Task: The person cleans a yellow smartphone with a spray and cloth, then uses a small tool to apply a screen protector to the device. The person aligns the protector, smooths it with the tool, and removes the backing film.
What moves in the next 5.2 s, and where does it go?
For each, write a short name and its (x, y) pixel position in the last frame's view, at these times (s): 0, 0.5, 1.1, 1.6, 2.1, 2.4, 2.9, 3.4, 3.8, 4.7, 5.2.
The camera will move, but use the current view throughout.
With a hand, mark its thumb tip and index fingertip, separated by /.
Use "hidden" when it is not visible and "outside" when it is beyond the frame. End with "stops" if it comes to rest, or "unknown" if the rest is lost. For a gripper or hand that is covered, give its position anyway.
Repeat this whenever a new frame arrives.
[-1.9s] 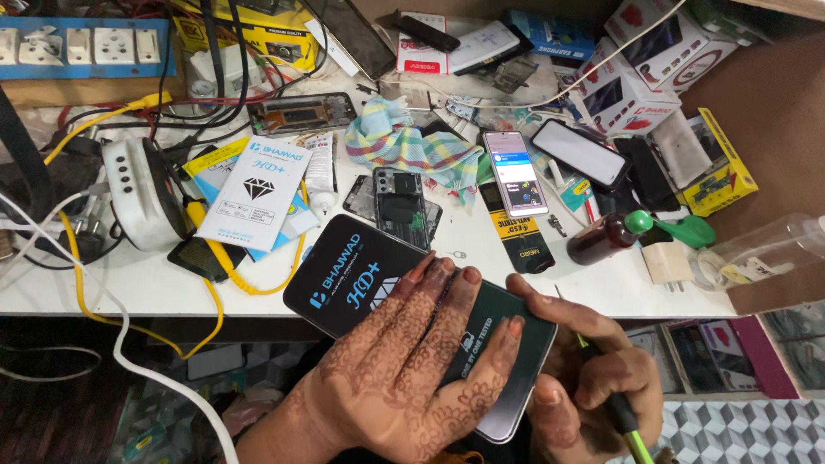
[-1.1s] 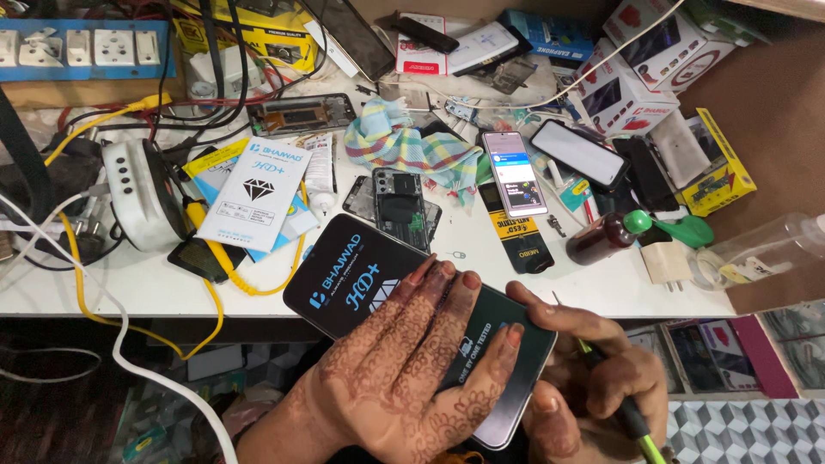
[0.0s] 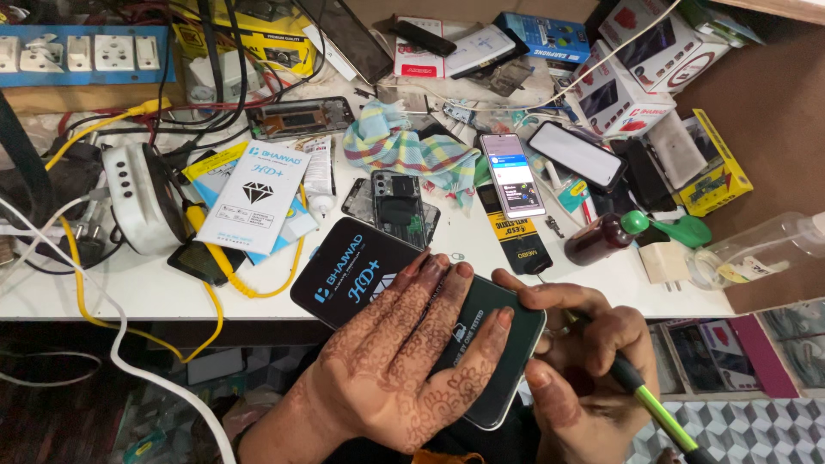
smartphone with printed screen protector: (418, 320) (419, 319) (421, 320) (428, 316) (387, 269) (315, 249) (406, 259) (407, 276) (405, 264) stops
black and green screwdriver: (629, 379) (633, 380) (634, 385) (642, 347) (624, 353) (439, 303) (449, 281) (424, 320) (480, 283) (488, 266) (490, 261)
left hand: (476, 349)/(505, 304) (476, 351)/(505, 307) (482, 354)/(506, 308) (463, 337)/(490, 298) (398, 256)/(389, 221) (335, 233)/(310, 204) (428, 269)/(407, 221) (366, 205)/(416, 239) (398, 188)/(408, 222) (415, 193)/(414, 232) (424, 200)/(428, 230)
right hand: (535, 363)/(588, 356) (540, 363)/(590, 362) (538, 359)/(591, 359) (690, 360)/(612, 307) (620, 331)/(603, 293) (403, 286)/(428, 279) (368, 312)/(390, 283) (385, 351)/(411, 277) (458, 291)/(466, 257) (442, 263)/(435, 244) (438, 264)/(434, 250)

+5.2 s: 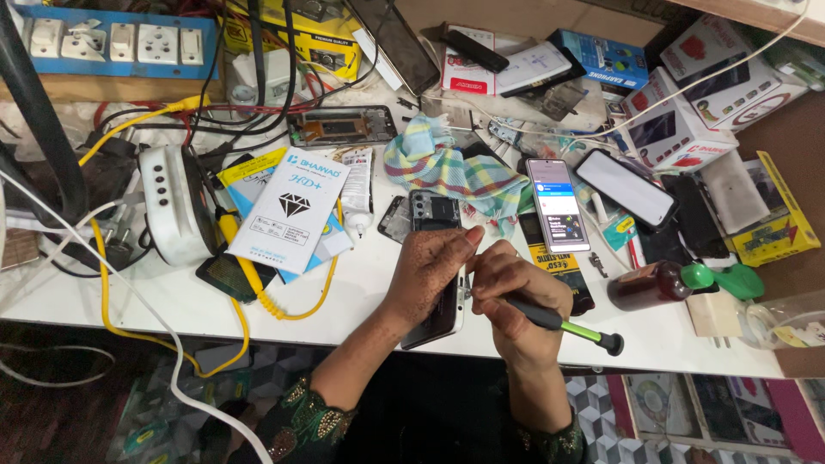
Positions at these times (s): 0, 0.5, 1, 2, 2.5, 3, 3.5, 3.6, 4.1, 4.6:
black and green screwdriver: (544, 317) (542, 317) (547, 312) (557, 279) (554, 267) (550, 260) (544, 261) (543, 260) (544, 261) (550, 258)
left hand: (472, 237)/(470, 265) (475, 240)/(466, 272) (469, 240)/(470, 265) (478, 242)/(479, 271) (478, 245)/(485, 263) (482, 246)/(490, 260) (481, 247)/(479, 272) (480, 246)/(483, 265) (479, 245)/(486, 265) (482, 245)/(490, 265)
right hand: (486, 312)/(482, 296) (486, 309)/(481, 294) (511, 306)/(490, 285) (498, 271)/(493, 288) (505, 271)/(495, 283) (506, 264)/(502, 278) (506, 262)/(500, 274) stops

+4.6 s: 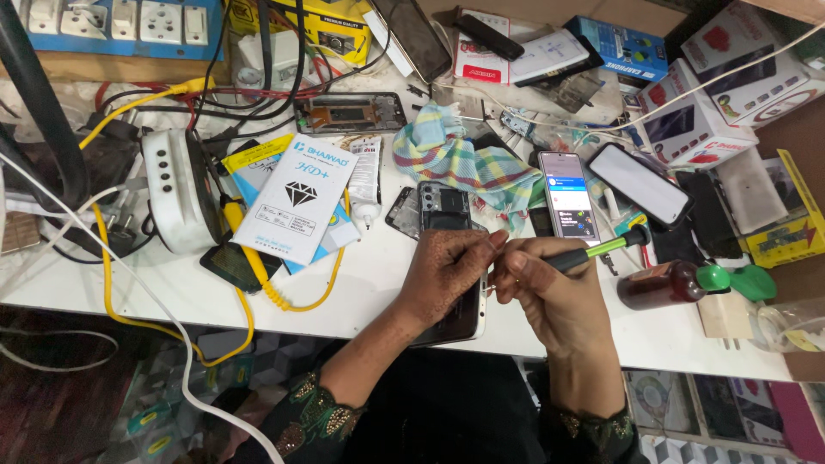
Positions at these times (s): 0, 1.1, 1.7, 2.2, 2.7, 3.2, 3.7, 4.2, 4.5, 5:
smartphone with printed screen protector: (456, 293) (458, 293) (488, 286) (524, 359) (530, 365) (534, 367) (535, 355) (514, 292) (540, 312) (581, 341)
black and green screwdriver: (569, 259) (570, 255) (542, 362) (607, 359) (615, 364) (623, 363) (622, 354) (614, 374) (624, 363) (665, 338)
left hand: (497, 243)/(502, 263) (493, 245)/(501, 258) (496, 233)/(475, 263) (528, 343)/(555, 306) (527, 349)/(554, 317) (544, 349)/(558, 298) (527, 329)/(529, 287) (471, 284)/(459, 258) (506, 318)/(492, 283) (509, 354)/(536, 308)
right hand: (520, 257)/(513, 270) (528, 249)/(518, 272) (498, 314)/(515, 290) (562, 328)/(558, 303) (564, 333)/(560, 303) (574, 330)/(567, 306) (582, 320)/(564, 295) (619, 328)/(592, 307) (603, 315)/(599, 295) (634, 303)/(629, 281)

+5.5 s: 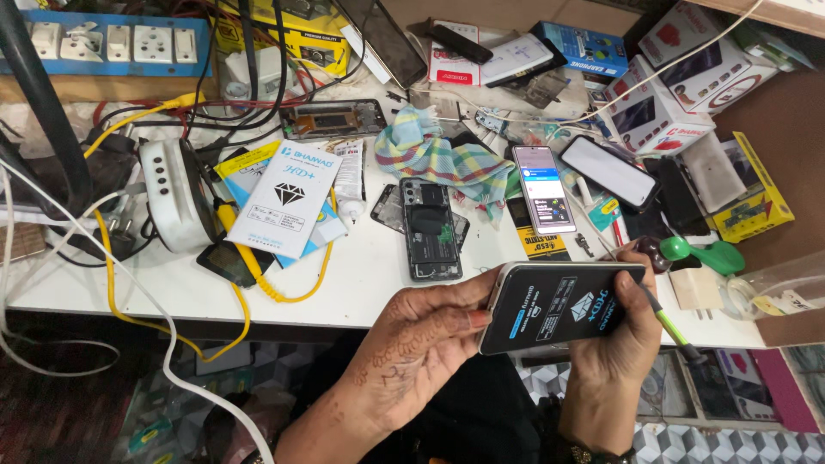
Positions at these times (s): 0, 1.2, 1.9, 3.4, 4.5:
smartphone with printed screen protector: (561, 305) (571, 310) (573, 314) stops
black and green screwdriver: (656, 307) (674, 316) (676, 319) (677, 316) (686, 338)
left hand: (469, 313)/(490, 293) (478, 318)/(499, 289) (488, 317)/(510, 280) (496, 328)/(515, 272) (486, 314)/(505, 269)
right hand: (624, 277)/(628, 258) (640, 289)/(647, 274) (643, 291)/(649, 279) (643, 290)/(646, 270) (652, 300)/(658, 295)

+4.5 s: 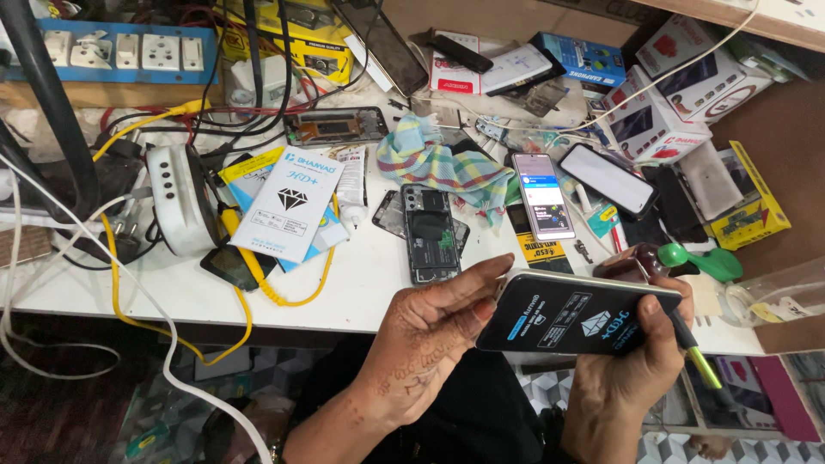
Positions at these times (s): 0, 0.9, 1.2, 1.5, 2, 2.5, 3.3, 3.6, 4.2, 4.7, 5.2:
smartphone with printed screen protector: (576, 316) (554, 295) (473, 273) (460, 262) (487, 300) (489, 295) (466, 224) (461, 219) (447, 211) (441, 216) (426, 217)
black and green screwdriver: (683, 335) (647, 339) (548, 333) (576, 331) (597, 329) (592, 319) (528, 198) (528, 200) (520, 198) (514, 202) (515, 205)
left hand: (485, 311)/(504, 267) (501, 319)/(502, 252) (495, 276)/(496, 255) (481, 265)/(490, 243) (488, 324)/(505, 298) (494, 316)/(511, 289) (486, 218)/(495, 205) (479, 188)/(487, 196) (468, 175)/(470, 189) (463, 176)/(463, 211) (458, 182)/(438, 220)
right hand: (649, 298)/(655, 292) (622, 290)/(622, 276) (533, 302)/(523, 288) (569, 292)/(568, 283) (525, 291)/(551, 267) (534, 274)/(546, 258) (501, 165)/(509, 171) (503, 166)/(511, 172) (504, 161)/(506, 178) (498, 166)/(498, 162) (482, 179)/(483, 171)

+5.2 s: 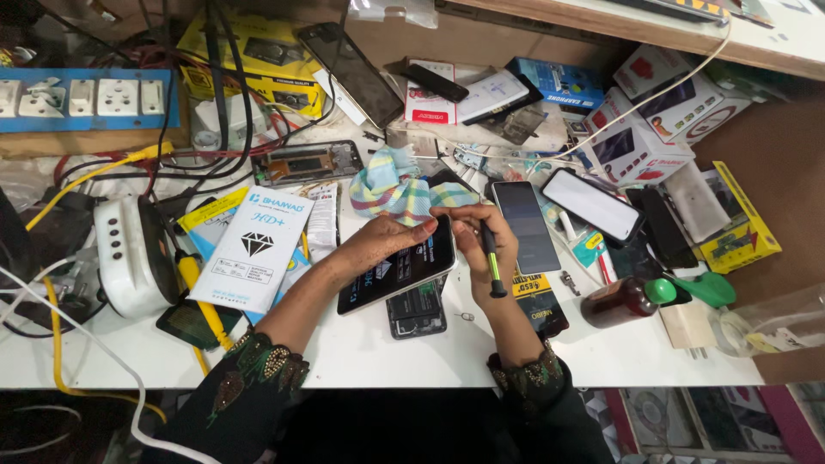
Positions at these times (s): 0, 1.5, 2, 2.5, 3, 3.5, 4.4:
black and green screwdriver: (490, 250) (490, 268) (491, 266) (491, 259) (489, 254) stops
left hand: (430, 227)/(413, 265) (424, 243)/(426, 255) (425, 243)/(405, 267) (427, 241)/(387, 261) (429, 246)/(397, 267) (432, 244)/(417, 264) (433, 247)/(392, 266)
right hand: (453, 225)/(454, 216) (446, 248)/(450, 238) (449, 246)/(452, 237) (448, 245)/(454, 234) (447, 247)/(470, 234) (449, 248)/(478, 233) (451, 248)/(479, 232)

